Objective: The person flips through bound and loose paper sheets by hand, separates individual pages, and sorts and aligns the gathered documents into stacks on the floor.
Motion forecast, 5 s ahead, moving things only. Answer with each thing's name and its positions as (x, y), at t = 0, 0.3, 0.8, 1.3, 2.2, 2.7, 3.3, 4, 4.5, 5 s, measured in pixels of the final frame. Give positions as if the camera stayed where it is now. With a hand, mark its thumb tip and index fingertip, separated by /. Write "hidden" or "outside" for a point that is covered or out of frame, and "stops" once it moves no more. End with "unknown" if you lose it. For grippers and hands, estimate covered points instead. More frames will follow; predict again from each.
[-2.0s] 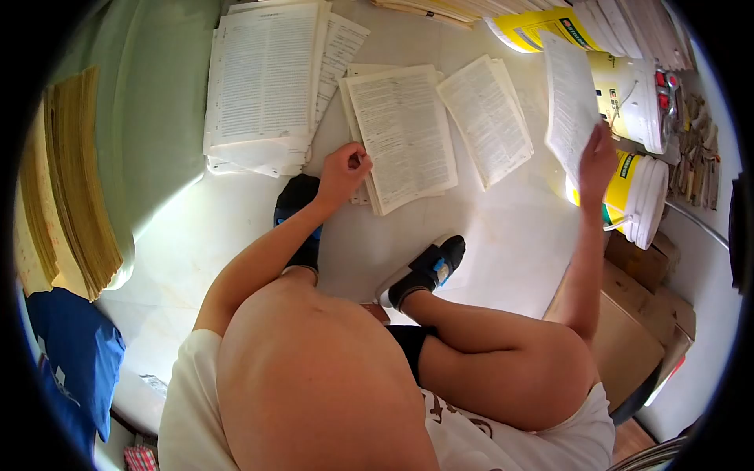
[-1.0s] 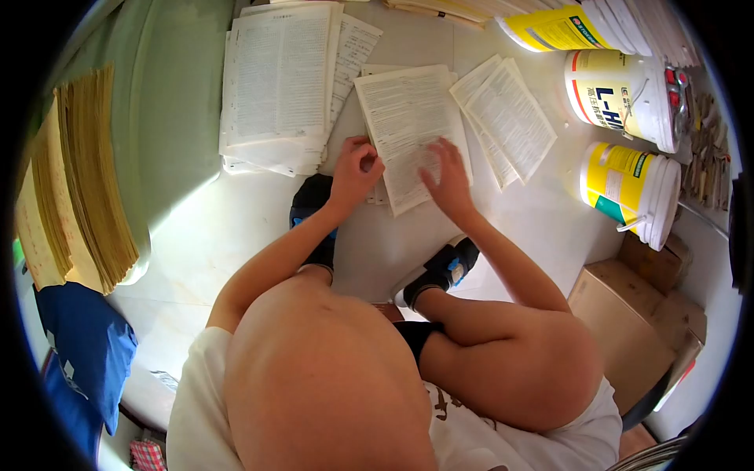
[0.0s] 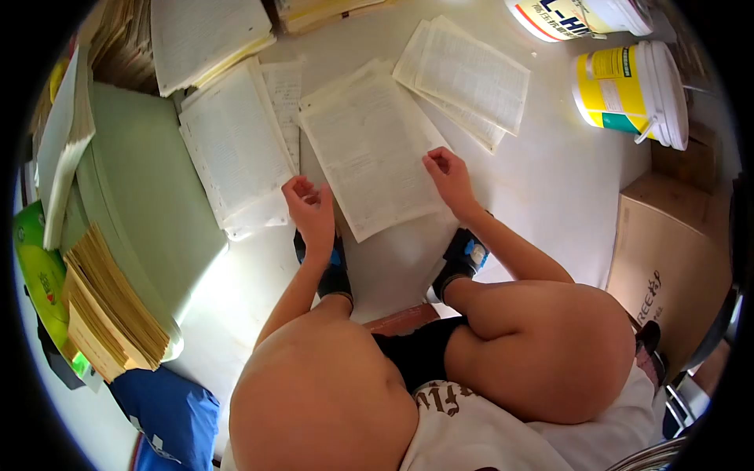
bundle of printed pages: (459, 87) (459, 87) (459, 87) (459, 87) (459, 87) (459, 87) (465, 75) (467, 70) (413, 126) (402, 140)
printed paper sheet: (375, 159) (392, 148) (385, 147) (386, 150) (396, 146) (403, 149) (407, 113) stops
left hand: (324, 183)/(307, 178) (393, 183)/(391, 182) (385, 183)/(384, 185) (385, 184)/(386, 186) (382, 179)/(382, 182) (377, 182)/(374, 184) (383, 187)/(379, 181) (385, 190)/(380, 180) (405, 165)/(385, 144) (387, 177)/(376, 158)
right hand: (425, 159)/(427, 160) (408, 176)/(404, 176) (398, 191)/(397, 185) (395, 190)/(399, 178) (401, 187)/(395, 183) (408, 179)/(415, 162) (470, 132)/(481, 100) (479, 112)/(483, 96) (412, 189)/(407, 164) (469, 150)/(478, 117)

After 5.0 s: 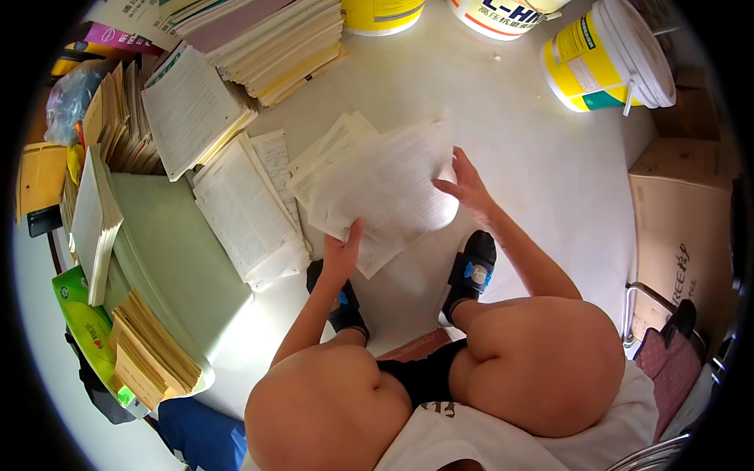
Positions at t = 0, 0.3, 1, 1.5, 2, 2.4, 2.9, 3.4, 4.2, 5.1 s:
bundle of printed pages: (383, 183) (395, 183) (394, 201) (380, 206) (386, 206) (386, 221) (344, 171) (266, 179) (180, 109) (191, 107)
printed paper sheet: (372, 253) (372, 253) (372, 253) (372, 253) (372, 253) (372, 253) (372, 253) (372, 253) (372, 253) (332, 199)
left hand: (364, 223)/(354, 208) (368, 242)/(357, 225) (363, 213)/(354, 207) (343, 223)/(328, 212) (357, 215)/(345, 203) (357, 225)/(349, 212) (314, 218)/(316, 210) (251, 249)/(244, 233) (161, 188)/(160, 182) (351, 242)/(347, 232)
right hand: (433, 182)/(438, 147) (437, 188)/(435, 171) (421, 204)/(414, 192) (415, 212)/(409, 198) (400, 213)/(395, 196) (409, 204)/(405, 193) (392, 188)/(386, 177) (321, 199)/(324, 191) (221, 103)/(221, 92) (352, 236)/(358, 224)

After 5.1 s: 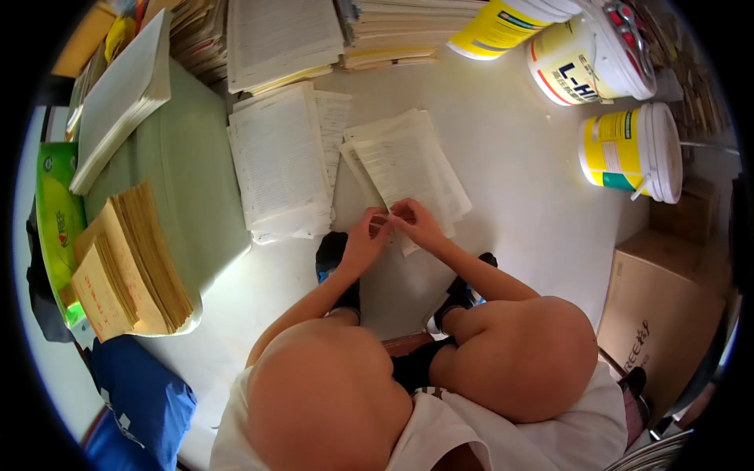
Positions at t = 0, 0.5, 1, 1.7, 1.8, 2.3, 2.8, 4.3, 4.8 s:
printed paper sheet: (401, 177) (426, 178) (584, 132) (515, 156) stops
printed paper sheet: hidden (431, 177) (431, 177) (431, 177) (437, 177) (433, 172) (428, 171) (451, 178) (436, 183)
left hand: (390, 224)/(386, 213) (382, 215)/(366, 198) (386, 206)/(367, 186) (388, 199)/(378, 190) (392, 204)/(387, 202) (393, 211)/(396, 215) (399, 215)/(399, 215) (426, 209)/(427, 212) (378, 202)/(374, 203)
right hand: (390, 219)/(395, 210) (438, 199)/(441, 191) (551, 177)/(557, 158) (439, 202)/(443, 190) (420, 217)/(425, 205) (405, 227)/(413, 217) (407, 217)/(410, 215) (457, 200)/(459, 192) (459, 192)/(455, 186)

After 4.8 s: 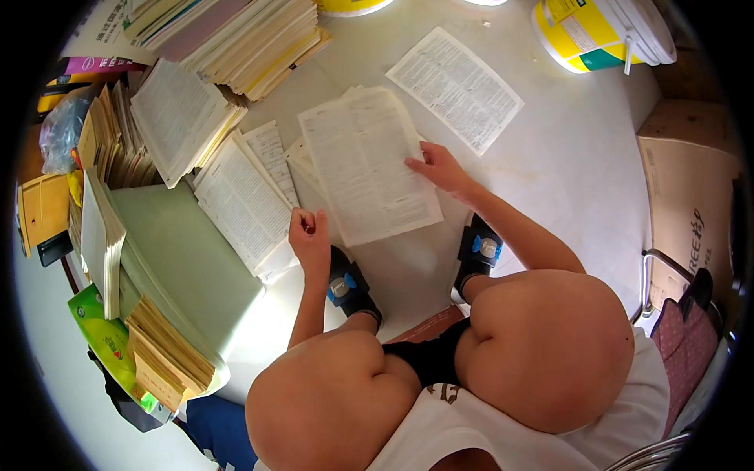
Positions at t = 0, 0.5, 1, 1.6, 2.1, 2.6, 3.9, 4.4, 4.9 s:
printed paper sheet: (371, 167) (370, 166) (372, 173) (354, 178) (358, 178) (368, 177) (472, 46) (470, 91) (465, 98)
printed paper sheet: hidden (399, 141) (399, 141) (399, 141) (399, 141) (399, 141) (399, 141) (399, 141) (352, 161)
left hand: (326, 214)/(323, 216) (389, 182)/(386, 176) (381, 184)/(377, 177) (383, 181)/(382, 183) (386, 186)/(386, 185) (376, 187)/(377, 190) (351, 210)/(339, 200) (351, 208)/(333, 196) (350, 199)/(328, 188)
right hand: (406, 161)/(405, 155) (395, 177)/(388, 165) (392, 182)/(389, 171) (399, 177)/(402, 177) (392, 186)/(398, 183) (407, 176)/(414, 176) (505, 78)/(500, 57) (441, 123)/(446, 96) (375, 208)/(368, 176)

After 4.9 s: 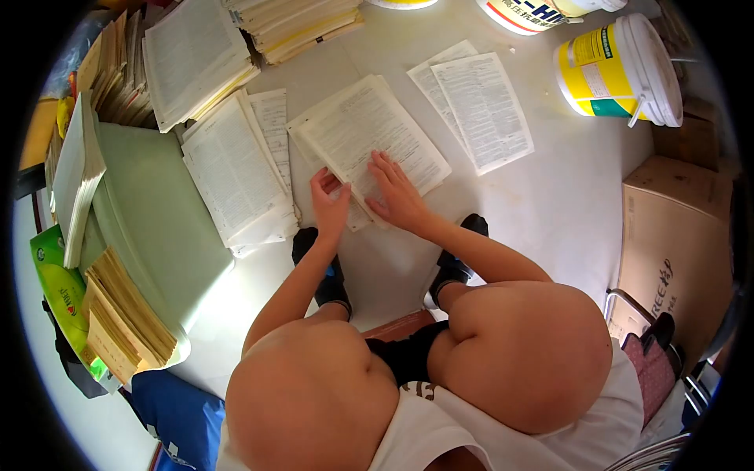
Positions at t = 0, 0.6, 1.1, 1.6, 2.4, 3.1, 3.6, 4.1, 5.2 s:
printed paper sheet: (372, 144) (371, 147) (372, 145) (358, 166) (371, 174) (370, 176) stops
left hand: (347, 184)/(326, 169) (345, 182)/(355, 176) (354, 184)/(349, 174) (336, 178)/(336, 173) (330, 185)/(338, 186) unknown
right hand: (371, 198)/(372, 164) (361, 197)/(370, 159) (379, 175)/(381, 171) (378, 188)/(379, 180) (418, 157)/(417, 140) (408, 169)/(414, 143) (410, 168)/(414, 143) (408, 173)/(407, 148) (408, 171)/(409, 159)

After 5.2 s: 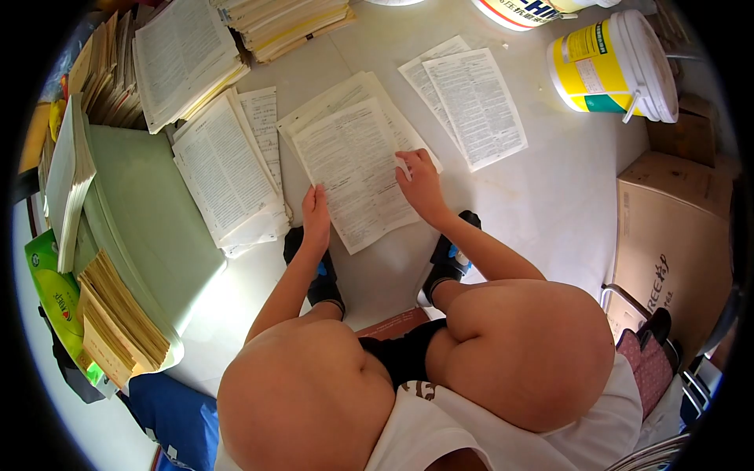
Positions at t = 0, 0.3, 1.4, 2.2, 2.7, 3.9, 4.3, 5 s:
printed paper sheet: (356, 174) (352, 172) (474, 102) (448, 108) stops
printed paper sheet: hidden hidden (366, 148) (360, 142) (363, 143) (377, 125) (513, 51) (470, 103)
left hand: (320, 185)/(330, 183) (322, 186)/(329, 184) (332, 190)/(334, 185) (322, 182)/(315, 173) (349, 187)/(342, 177) (347, 184)/(344, 177) (335, 182)/(341, 178) (334, 184)/(342, 178)
right hand: (399, 168)/(401, 156) (398, 166)/(400, 159) (516, 97)/(515, 93) (355, 206)/(359, 188) (353, 202)/(359, 189) (375, 170)/(381, 160) (508, 87)/(512, 71) (425, 132)/(435, 111)

